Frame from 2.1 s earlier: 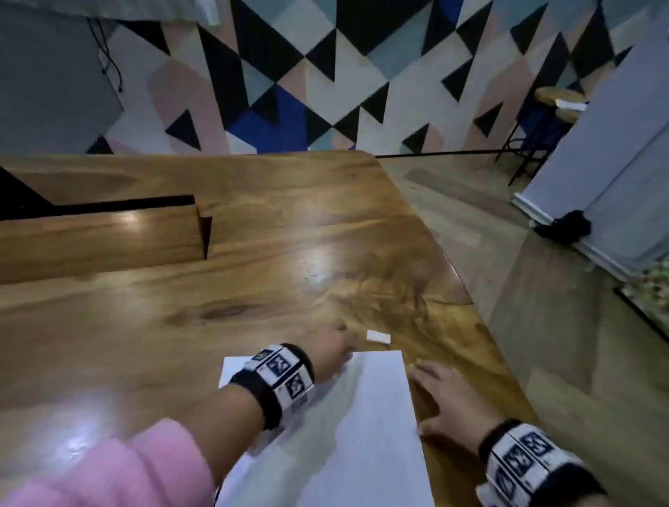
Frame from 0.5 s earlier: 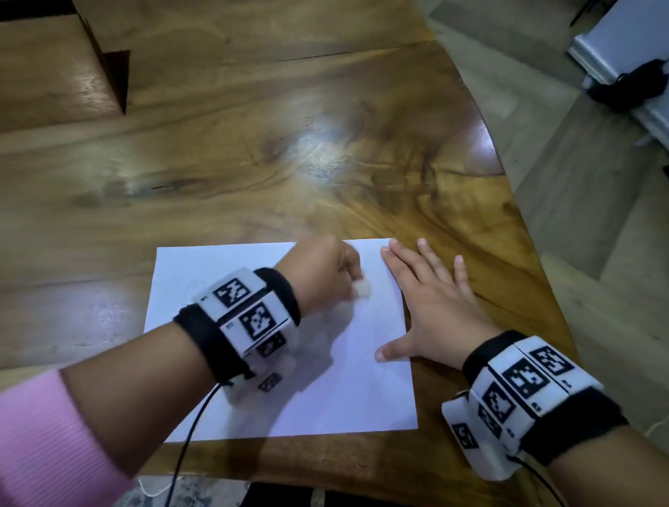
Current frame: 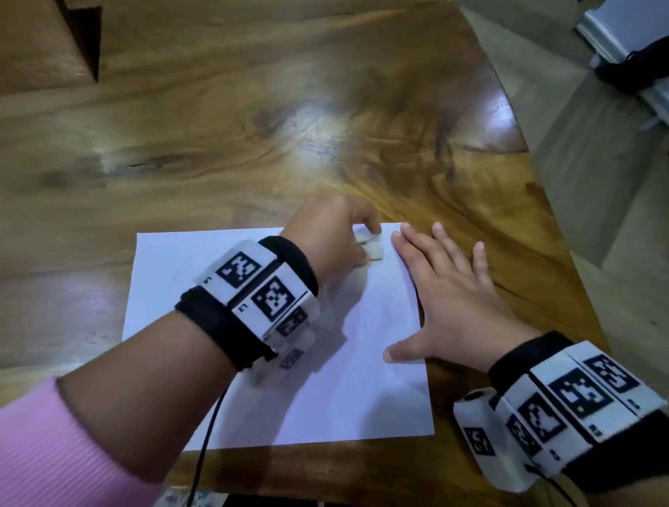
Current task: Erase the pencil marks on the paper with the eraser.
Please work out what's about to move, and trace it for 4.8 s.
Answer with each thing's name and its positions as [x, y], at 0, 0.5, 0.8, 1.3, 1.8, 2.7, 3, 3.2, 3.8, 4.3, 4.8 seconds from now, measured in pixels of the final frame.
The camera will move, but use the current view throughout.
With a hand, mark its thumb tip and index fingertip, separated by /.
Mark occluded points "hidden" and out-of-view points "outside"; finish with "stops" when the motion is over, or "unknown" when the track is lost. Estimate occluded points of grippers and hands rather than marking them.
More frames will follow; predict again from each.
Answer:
small white eraser: [372, 250] [377, 241] [382, 241] [383, 285] [384, 336] [365, 291] [362, 277] [373, 245] [363, 259] [353, 316] [350, 263]
left hand: [373, 251]/[378, 236] [378, 241]/[377, 238] [382, 241]/[381, 235] [382, 275]/[383, 279] [381, 326]/[388, 325] [375, 293]/[363, 283] [367, 279]/[361, 270] [371, 243]/[371, 236] [365, 252]/[360, 243] [351, 306]/[351, 301] [353, 265]/[351, 260]

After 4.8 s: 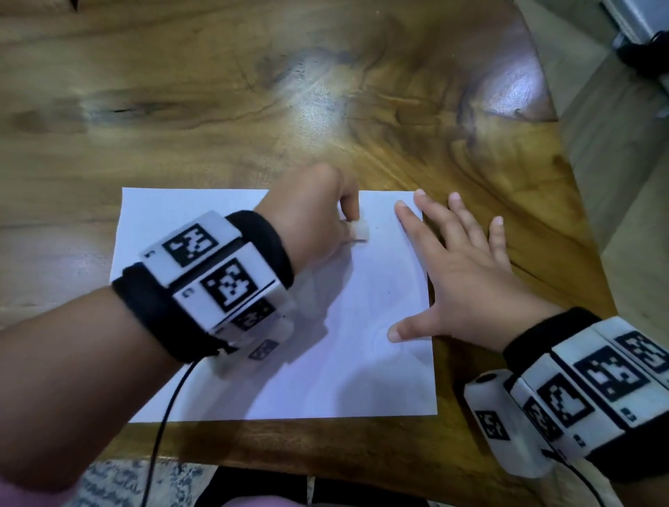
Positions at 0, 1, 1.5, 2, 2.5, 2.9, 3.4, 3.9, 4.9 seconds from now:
small white eraser: [359, 231] [373, 240] [381, 297] [383, 306] [398, 290] [396, 336] [382, 300] [381, 286] [356, 233]
left hand: [362, 233]/[360, 228] [370, 234]/[376, 229] [369, 302]/[370, 304] [390, 307]/[383, 299] [399, 278]/[394, 281] [390, 320]/[396, 329] [374, 287]/[379, 287] [371, 269]/[378, 276] [358, 232]/[354, 229]
right hand: [379, 341]/[396, 197] [380, 341]/[398, 197] [381, 344]/[398, 198] [381, 343]/[394, 199] [386, 373]/[400, 211] [387, 371]/[399, 213] [388, 372]/[403, 213] [387, 370]/[401, 213] [363, 349]/[371, 199]

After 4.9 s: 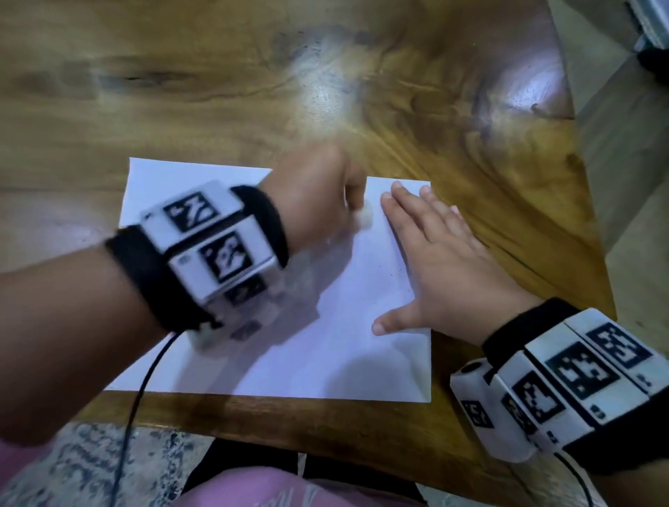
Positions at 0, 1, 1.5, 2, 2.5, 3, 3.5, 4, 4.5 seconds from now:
small white eraser: [363, 217] [360, 247] [365, 227] [367, 239] [361, 291] [350, 310] [362, 254] [352, 296] [358, 353]
left hand: [365, 217]/[361, 213] [359, 240]/[362, 233] [363, 226]/[365, 220] [361, 234]/[367, 234] [355, 278]/[356, 285] [351, 300]/[348, 296] [355, 244]/[364, 242] [353, 290]/[346, 284] [366, 345]/[354, 338]
right hand: [362, 333]/[381, 185] [359, 333]/[377, 185] [360, 333]/[378, 186] [359, 335]/[376, 187] [361, 335]/[376, 188] [360, 338]/[378, 189] [359, 337]/[376, 188] [411, 311]/[382, 198] [411, 305]/[383, 197]

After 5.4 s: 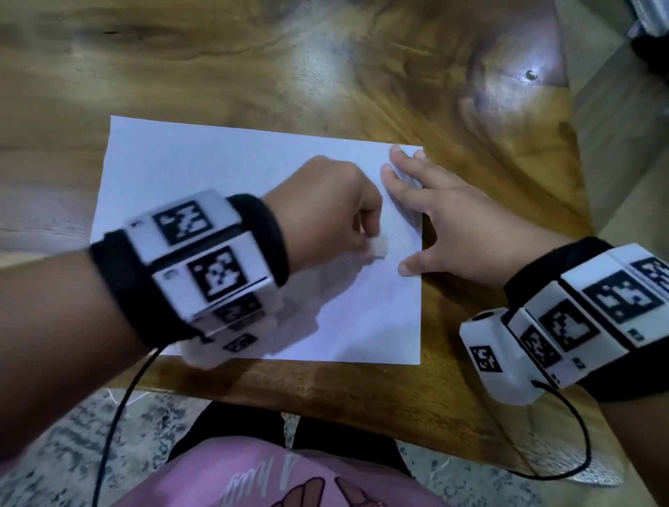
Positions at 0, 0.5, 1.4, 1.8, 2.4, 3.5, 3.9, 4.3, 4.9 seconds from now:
small white eraser: [378, 246] [388, 294] [392, 252] [373, 275] [363, 257] [331, 315] [329, 294] [331, 201] [332, 199]
left hand: [389, 243]/[380, 233] [393, 287]/[386, 290] [390, 237]/[393, 245] [385, 270]/[368, 266] [371, 254]/[364, 247] [333, 300]/[336, 311] [339, 297]/[326, 288] [325, 199]/[327, 191] [328, 197]/[327, 189]
right hand: [395, 272]/[377, 162] [395, 271]/[376, 163] [395, 272]/[373, 164] [395, 271]/[376, 164] [394, 272]/[375, 163] [394, 269]/[377, 162] [342, 265]/[340, 148] stops

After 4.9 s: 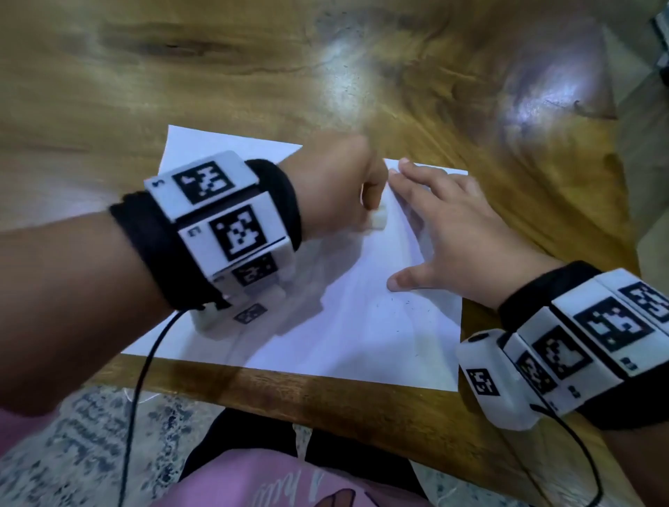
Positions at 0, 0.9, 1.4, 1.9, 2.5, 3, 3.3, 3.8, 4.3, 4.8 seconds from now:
small white eraser: [377, 218] [362, 266] [347, 285] [347, 239] [333, 249] [356, 192] [359, 229] [380, 225] [360, 277] [356, 208]
left hand: [373, 216]/[372, 208] [359, 257]/[356, 252] [356, 287]/[340, 272] [344, 227]/[351, 224] [329, 238]/[336, 235] [366, 198]/[360, 187] [355, 226]/[361, 219] [381, 228]/[379, 217] [369, 266]/[368, 259] [370, 204]/[363, 195]

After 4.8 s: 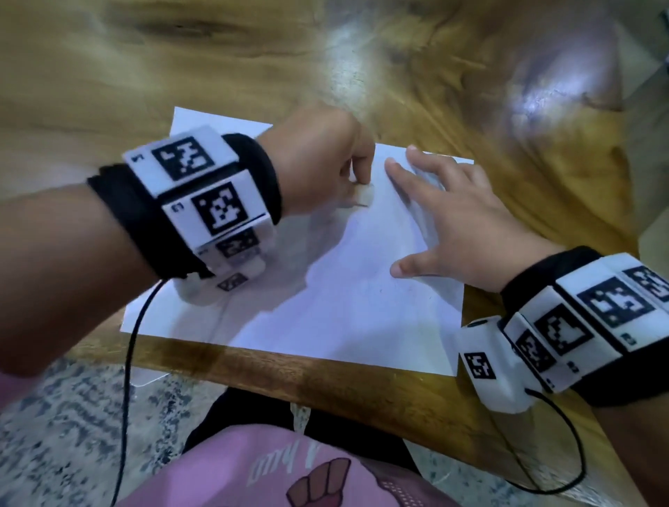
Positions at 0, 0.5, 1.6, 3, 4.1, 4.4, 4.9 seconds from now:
small white eraser: [363, 195] [373, 255] [378, 245] [362, 299] [326, 286] [366, 184] [356, 196]
left hand: [376, 191]/[370, 182] [386, 248]/[370, 248] [380, 242]/[370, 244] [361, 298]/[348, 302] [322, 276]/[309, 275] [373, 174]/[371, 166] [360, 186]/[355, 185]
right hand: [384, 273]/[385, 156] [386, 274]/[384, 156] [397, 261]/[384, 159] [398, 261]/[384, 159] [362, 264]/[373, 153] stops

